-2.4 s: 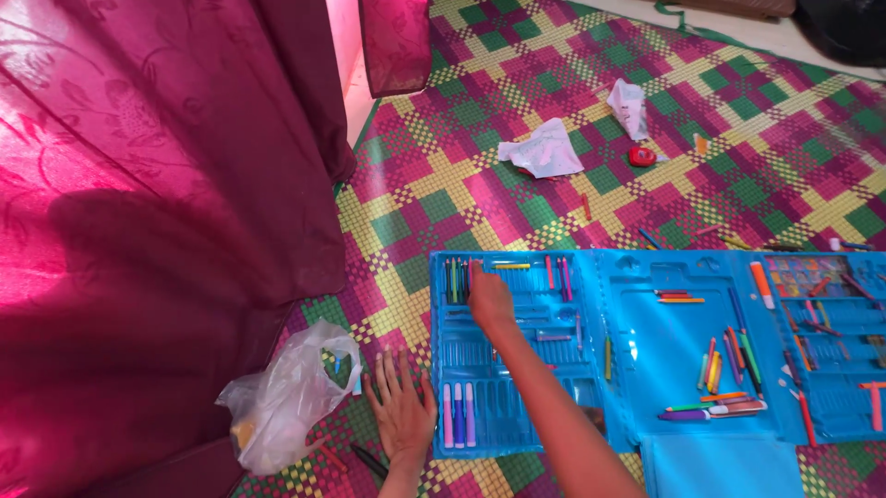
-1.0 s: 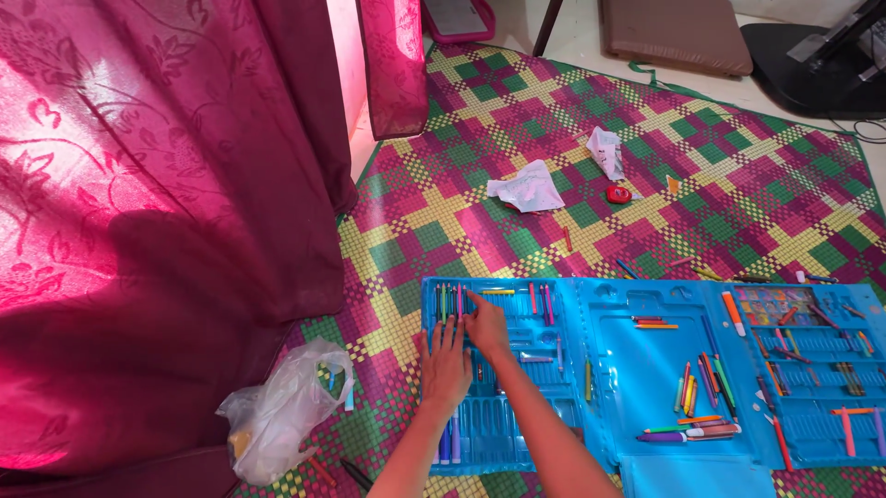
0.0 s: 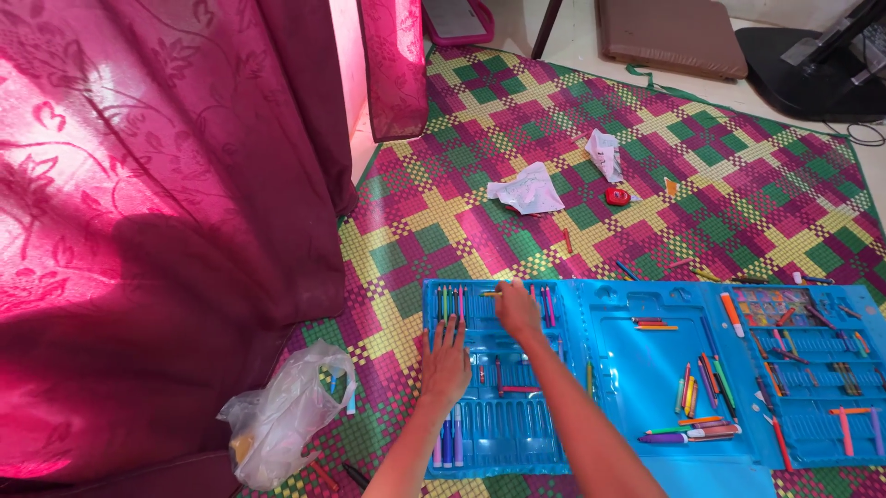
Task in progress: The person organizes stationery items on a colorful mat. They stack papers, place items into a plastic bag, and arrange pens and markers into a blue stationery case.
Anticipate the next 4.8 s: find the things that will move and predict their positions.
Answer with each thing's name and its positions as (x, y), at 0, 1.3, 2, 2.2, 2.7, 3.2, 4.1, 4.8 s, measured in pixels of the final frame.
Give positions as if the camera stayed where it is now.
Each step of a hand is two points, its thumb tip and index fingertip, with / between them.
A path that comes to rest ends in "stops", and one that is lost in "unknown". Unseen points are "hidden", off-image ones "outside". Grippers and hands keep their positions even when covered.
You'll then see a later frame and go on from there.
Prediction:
yellow crayon: (494, 293) (435, 374) stops
purple crayon: (536, 358) (536, 358) (536, 358) (536, 359) (484, 365) (442, 374) hidden hidden
lavender crayon: (561, 350) (561, 350) (561, 350) (561, 350) (561, 350) (561, 350) (555, 337) (546, 321)
left hand: (465, 351)/(459, 320) (428, 371)/(424, 369) (442, 384)/(424, 372) (458, 385)/(429, 359) (434, 380)/(426, 357) (439, 372)/(430, 362) stops
right hand: (497, 293)/(497, 288) (436, 382)/(436, 359) (545, 359)/(549, 354) (546, 359)/(544, 348) (478, 370)/(483, 364) (446, 377)/(450, 377) (548, 334)/(562, 326) (528, 337)/(545, 312)

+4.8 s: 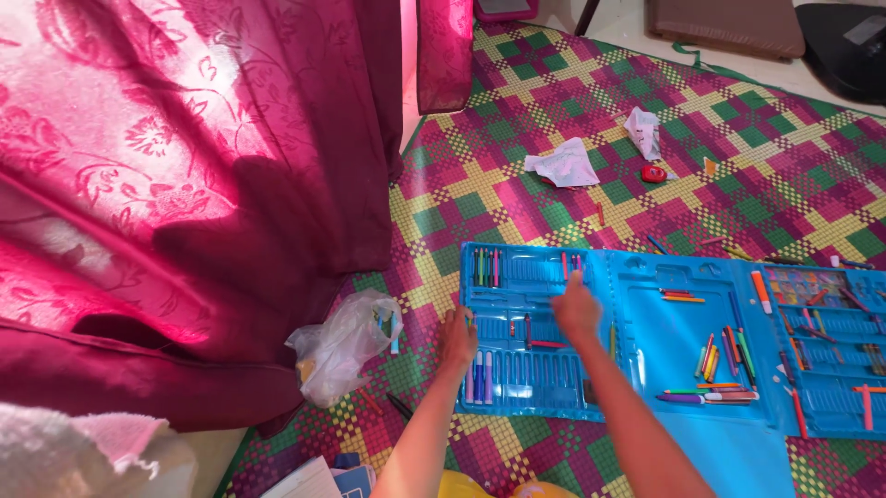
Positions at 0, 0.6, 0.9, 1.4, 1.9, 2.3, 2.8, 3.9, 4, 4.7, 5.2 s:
translucent plastic bag: (342, 346) (342, 346) (342, 346) (342, 346) (342, 346) (342, 346) (342, 346) (326, 335) (331, 336) (339, 335) (339, 335)
lavender crayon: (576, 281) (481, 327) hidden hidden hidden hidden hidden hidden hidden hidden hidden
short orange-brown crayon: (512, 328) (508, 325) (506, 323) (481, 326) (479, 326) (479, 326) hidden hidden hidden hidden hidden
pink crayon: (545, 344) (545, 344) (545, 344) (545, 344) (543, 343) (542, 342) (515, 329) (484, 321) stops
light blue marker: (395, 339) (395, 339) (395, 339) (395, 339) (395, 339) (395, 339) (395, 339) (395, 339) (395, 339) (416, 323) (459, 338)
left hand: (472, 327)/(469, 315) (474, 335)/(467, 313) (475, 336)/(469, 314) (476, 341)/(470, 310) (480, 344)/(471, 313) (482, 342)/(473, 313) (480, 342)/(475, 313) (363, 317)/(358, 307) (369, 319)/(364, 311) (422, 334)/(411, 333) (464, 348)/(455, 348)
right hand: (557, 298)/(576, 276) (482, 327)/(490, 303) (499, 320)/(505, 315) (482, 324)/(486, 320) (521, 321)/(527, 314) (554, 347)/(561, 336) (534, 335)/(526, 324) (482, 329)/(487, 318) (483, 326)/(490, 321) (488, 327)/(494, 313) (489, 333)/(493, 316)

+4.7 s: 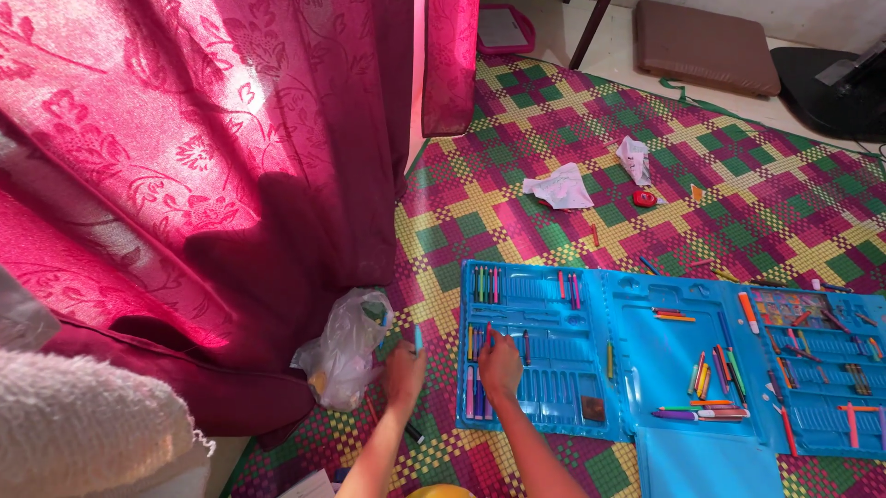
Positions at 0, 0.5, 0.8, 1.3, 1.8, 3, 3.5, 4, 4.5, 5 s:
light blue marker: (418, 339) (460, 356) (471, 365) (502, 382) (500, 384) hidden (495, 393) stops
blue crayon: hidden hidden hidden hidden hidden (392, 345) (492, 331) (483, 340) stops
red-orange crayon: (372, 411) (372, 411) (372, 411) (372, 411) (372, 411) hidden (455, 362) (478, 374) (484, 361) (504, 357)
left hand: (423, 350)/(412, 350) (464, 365)/(455, 366) (471, 373)/(461, 372) (498, 390)/(493, 381) (497, 395)/(491, 389) (378, 400)/(370, 397) (466, 357)/(467, 361) (476, 363)/(473, 368) (483, 358)/(483, 355) (422, 362)/(420, 363)
right hand: (488, 345)/(493, 331) (489, 351)/(493, 335) (499, 342)/(504, 331) (497, 377)/(504, 369) (507, 385)/(508, 383) (396, 354)/(389, 348) (489, 328)/(494, 324) (483, 334)/(488, 333) (484, 361)/(486, 359) (502, 344)/(507, 336)

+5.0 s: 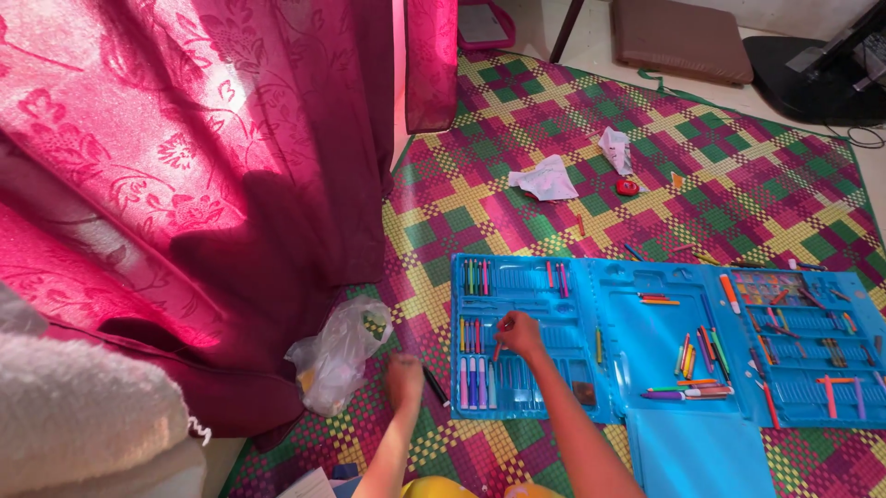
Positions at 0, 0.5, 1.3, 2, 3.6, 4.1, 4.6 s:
red-orange crayon: (498, 349) (485, 334) (492, 332) stops
black marker: (436, 386) (431, 372) (501, 378) (497, 366) hidden hidden (499, 386)
red colored pencil: hidden hidden hidden hidden (543, 188) (541, 202) (536, 256)
left hand: (417, 358)/(415, 359) (438, 371)/(428, 379) (495, 376)/(496, 372) (492, 382)/(492, 373) unknown
right hand: (495, 336)/(500, 328) (485, 331)/(493, 322) (500, 383)/(504, 368) (499, 375)/(502, 374) (538, 215)/(547, 187) (543, 217)/(546, 199) (543, 254)/(537, 257)

